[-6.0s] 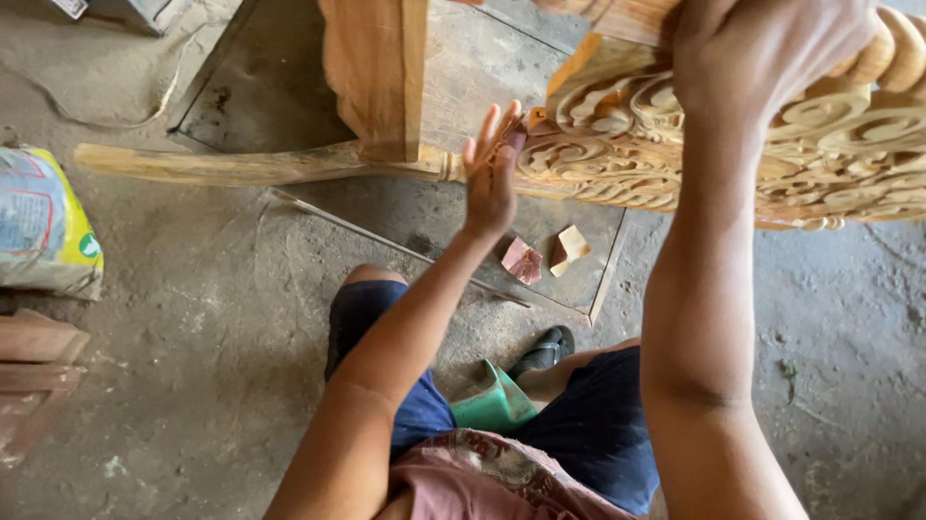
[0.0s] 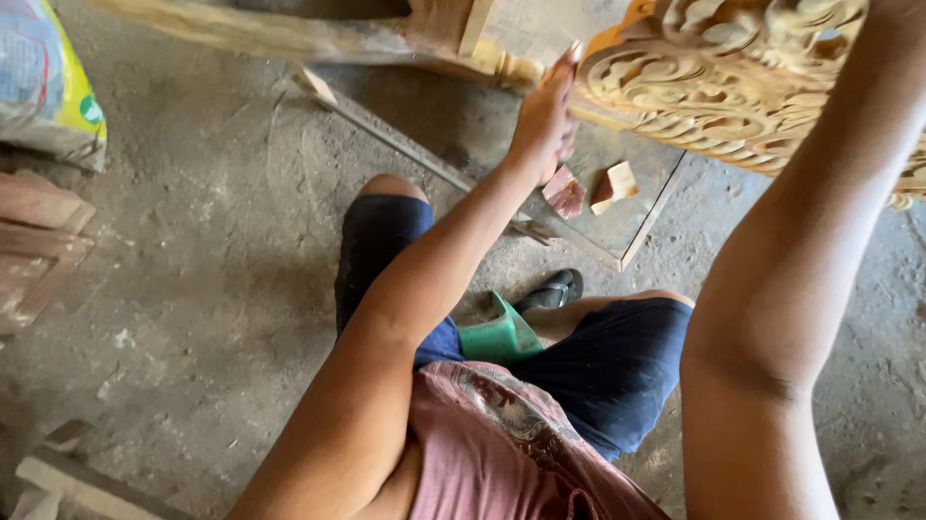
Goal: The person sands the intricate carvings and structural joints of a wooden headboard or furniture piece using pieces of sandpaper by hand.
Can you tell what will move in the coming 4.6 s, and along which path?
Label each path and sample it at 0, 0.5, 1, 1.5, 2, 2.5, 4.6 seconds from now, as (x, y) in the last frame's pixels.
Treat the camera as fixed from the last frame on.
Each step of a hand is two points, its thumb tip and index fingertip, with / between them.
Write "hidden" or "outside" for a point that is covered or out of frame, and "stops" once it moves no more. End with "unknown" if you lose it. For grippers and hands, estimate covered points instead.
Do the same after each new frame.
folded reddish-brown sandpaper piece: hidden hidden (493, 221) (536, 262) (548, 282) (554, 273) (565, 159)
left hand: (566, 72)/(579, 83) (545, 51)/(555, 58) (485, 203)/(483, 204) (539, 283)/(530, 260) (540, 275)/(551, 257) (545, 286)/(548, 263) unknown

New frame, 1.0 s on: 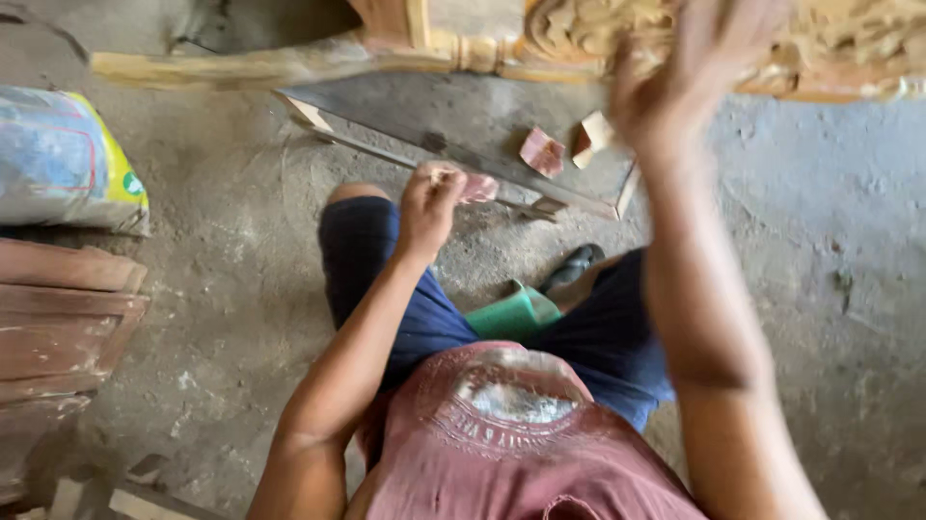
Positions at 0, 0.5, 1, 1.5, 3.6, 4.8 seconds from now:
folded reddish-brown sandpaper piece: (472, 186) (512, 210) (525, 225) (529, 216) (519, 110) (483, 81)
left hand: (459, 169)/(462, 174) (514, 226)/(505, 209) (515, 218)/(521, 199) (523, 229)/(518, 204) unknown
right hand: (682, 19)/outside (528, 216)/(532, 209) (531, 222)/(537, 206) (533, 215)/(534, 210) (515, 120)/(515, 95) (470, 83)/(483, 74)

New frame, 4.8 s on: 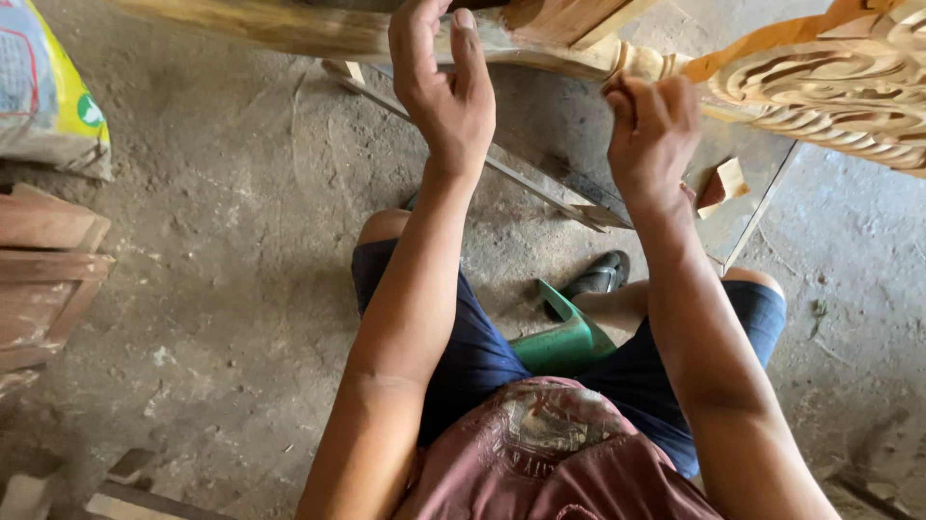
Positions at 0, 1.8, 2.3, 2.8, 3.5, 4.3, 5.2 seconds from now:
folded reddish-brown sandpaper piece: (616, 90) (594, 160) (590, 158) (578, 131) (561, 94) hidden (586, 149)
right hand: (600, 88)/(617, 80) (595, 169)/(594, 150) (593, 163)/(588, 148) (560, 80)/(550, 57) (552, 94)/(559, 79) (513, 64)/(502, 38) (587, 147)/(585, 148)

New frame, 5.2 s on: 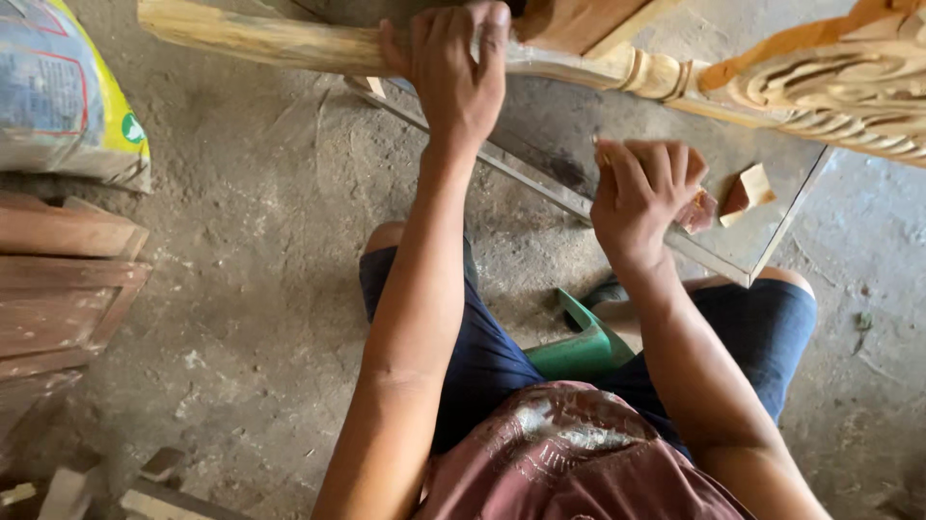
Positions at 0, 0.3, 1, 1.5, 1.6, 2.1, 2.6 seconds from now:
folded reddish-brown sandpaper piece: (600, 150) (625, 178) (684, 244) (703, 286) (699, 272) stops
left hand: (496, 12)/(495, 7) (481, 32)/(481, 48) (668, 248)/(673, 238) (709, 290)/(712, 276) (704, 275)/(701, 267) (699, 259)/(693, 251) (683, 272)/(678, 263)
right hand: (601, 148)/(600, 149) (610, 228)/(615, 227) (694, 239)/(713, 238) (703, 275)/(723, 267) (699, 267)/(717, 259) (713, 267)/(708, 260) (709, 272)/(715, 251)

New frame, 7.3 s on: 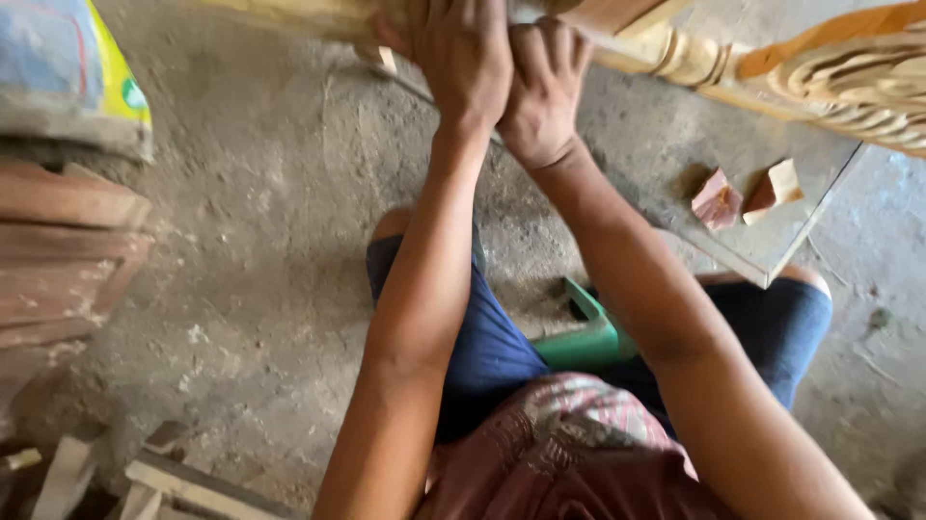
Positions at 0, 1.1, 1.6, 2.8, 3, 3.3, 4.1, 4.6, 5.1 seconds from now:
left hand: outside outside outside (576, 34)/outside (537, 37)/outside (512, 1)/outside outside stops
right hand: (502, 60)/(521, 22) (602, 58)/(572, 51) (622, 39)/(584, 41) (674, 95)/(671, 80) (614, 88)/(614, 66) (547, 75)/(552, 41) (543, 54)/(548, 8) (542, 67)/(547, 20) (548, 67)/(551, 20)

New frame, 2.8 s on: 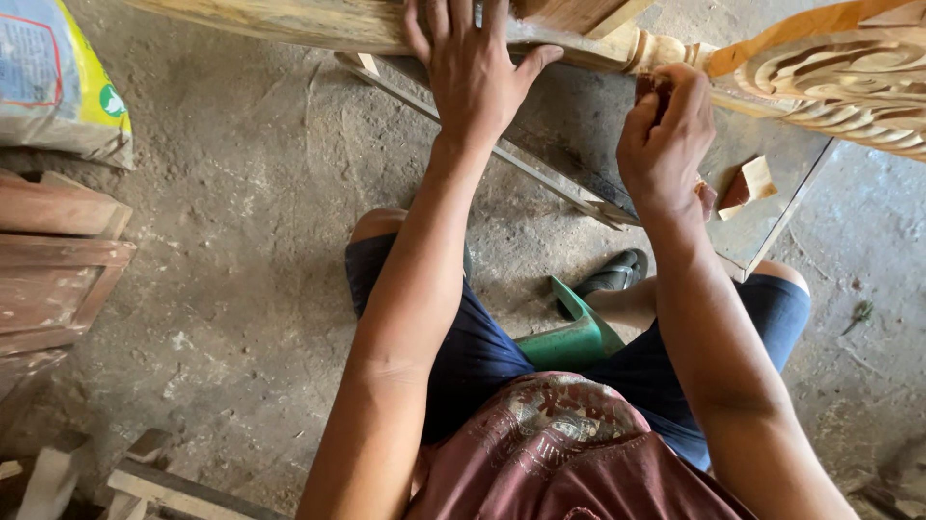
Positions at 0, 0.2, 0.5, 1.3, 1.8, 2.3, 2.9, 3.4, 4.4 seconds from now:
left hand: (562, 42)/outside (524, 45)/outside (499, 11)/outside outside outside (515, 1)/outside (523, 9)/outside (520, 7)/outside (515, 8)/outside
right hand: (660, 99)/(656, 84) (602, 93)/(601, 72) (536, 82)/(538, 49) (531, 62)/(533, 17) (530, 75)/(533, 29) (536, 74)/(538, 28) (526, 79)/(521, 45) (516, 71)/(520, 32) (524, 61)/(525, 24)

